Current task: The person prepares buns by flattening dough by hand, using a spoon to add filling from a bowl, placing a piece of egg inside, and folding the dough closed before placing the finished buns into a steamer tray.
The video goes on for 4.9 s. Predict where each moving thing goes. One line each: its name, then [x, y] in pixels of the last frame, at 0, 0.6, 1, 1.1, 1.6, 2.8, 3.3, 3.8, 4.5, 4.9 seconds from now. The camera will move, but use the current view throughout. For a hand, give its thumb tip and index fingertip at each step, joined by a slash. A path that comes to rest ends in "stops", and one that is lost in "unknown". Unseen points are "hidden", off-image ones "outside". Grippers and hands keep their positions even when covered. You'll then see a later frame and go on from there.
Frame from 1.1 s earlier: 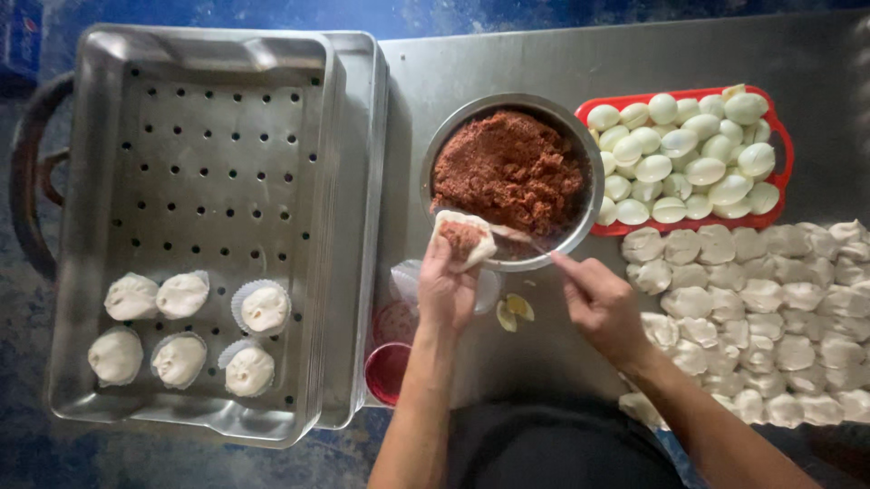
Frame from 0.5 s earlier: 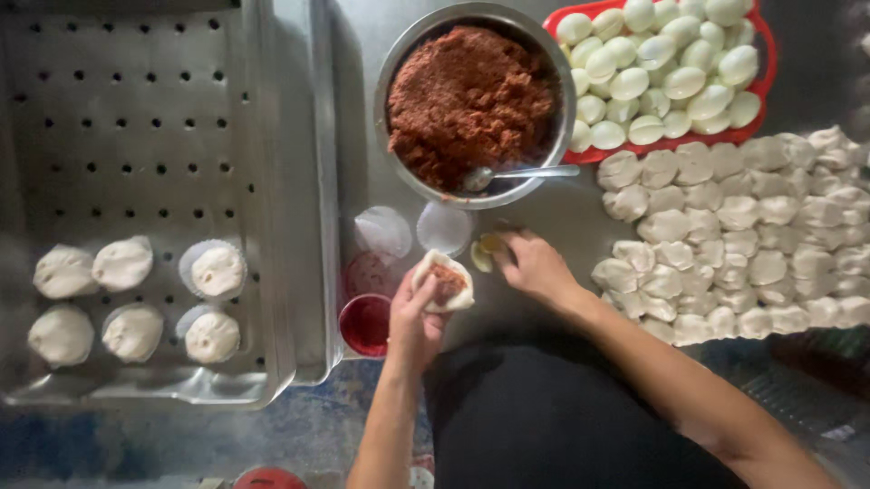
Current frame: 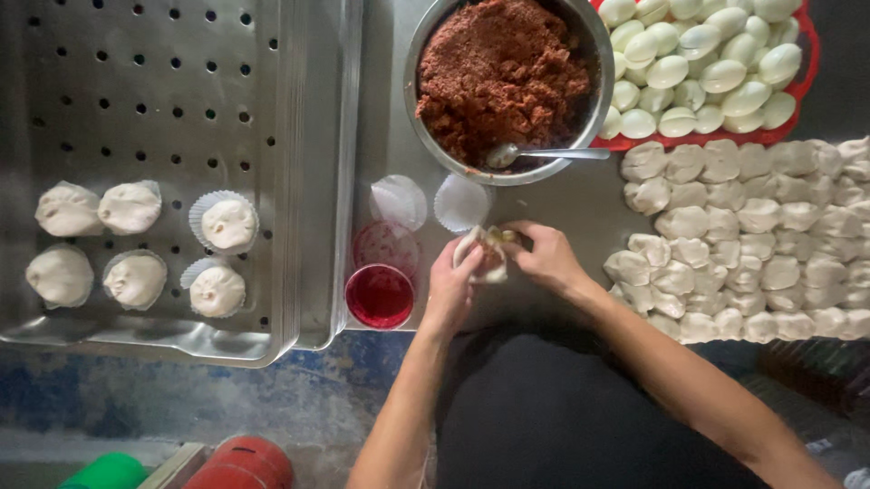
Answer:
white bun dough: [480, 257] [500, 263] [500, 281] [501, 281] [497, 265] [537, 294] [522, 281] [538, 280] [532, 297] [525, 335]
boiled egg wedge: [504, 238] [504, 263] [502, 273] [499, 274] [491, 265] hidden [516, 268] hidden hidden hidden
left hand: [477, 250]/[478, 237] [504, 259]/[504, 231] [513, 269]/[519, 244] [508, 271]/[516, 242] [500, 269]/[484, 216] [524, 281]/[532, 240] [511, 274]/[501, 219] [514, 271]/[508, 215] [489, 302]/[505, 241] [496, 333]/[505, 244]
right hand: [505, 243]/[503, 225] [524, 277]/[516, 253] [536, 288]/[528, 270] [542, 283]/[538, 261] [543, 282]/[543, 255] [551, 285]/[550, 265] [546, 277]/[550, 265] [539, 279]/[542, 252] [543, 278]/[547, 250] [551, 298]/[554, 260]

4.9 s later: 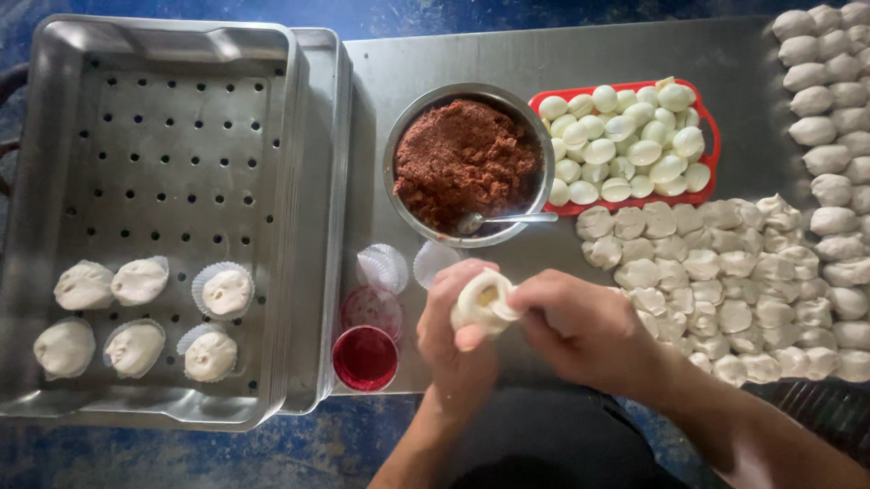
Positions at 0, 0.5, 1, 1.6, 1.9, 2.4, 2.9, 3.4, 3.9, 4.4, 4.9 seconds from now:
white bun dough: [485, 302] [503, 301] [496, 291] [497, 299] [494, 329] [500, 313] [504, 300] [552, 298] [552, 298] hidden hidden
white paper bun liner: [435, 262] [435, 262] [435, 262] [435, 262] [435, 262] [424, 262] [502, 306] [552, 303] [552, 303] hidden hidden
white bun dough: [604, 293] [604, 293] [604, 293] [604, 293] [604, 293] [604, 293] [604, 293] [625, 284] [620, 300] [581, 301] [525, 303]
left hand: [475, 335]/[480, 268] [481, 307]/[512, 257] [485, 293]/[498, 260] [500, 317]/[499, 272] [506, 328]/[501, 301] [403, 293]/[412, 288] [387, 276]/[407, 264] [408, 294]/[408, 281] [479, 270]/[511, 252] [439, 232]/[507, 139] [460, 232]/[521, 203]
right hand: [523, 313]/[521, 277] [528, 321]/[519, 296] [523, 292]/[523, 274] [521, 314]/[522, 299] [527, 352]/[517, 312] [432, 285]/[425, 264] [507, 329]/[508, 282] [620, 299]/[628, 283] [630, 308]/[625, 283] [491, 275]/[499, 199] [534, 264]/[520, 207]

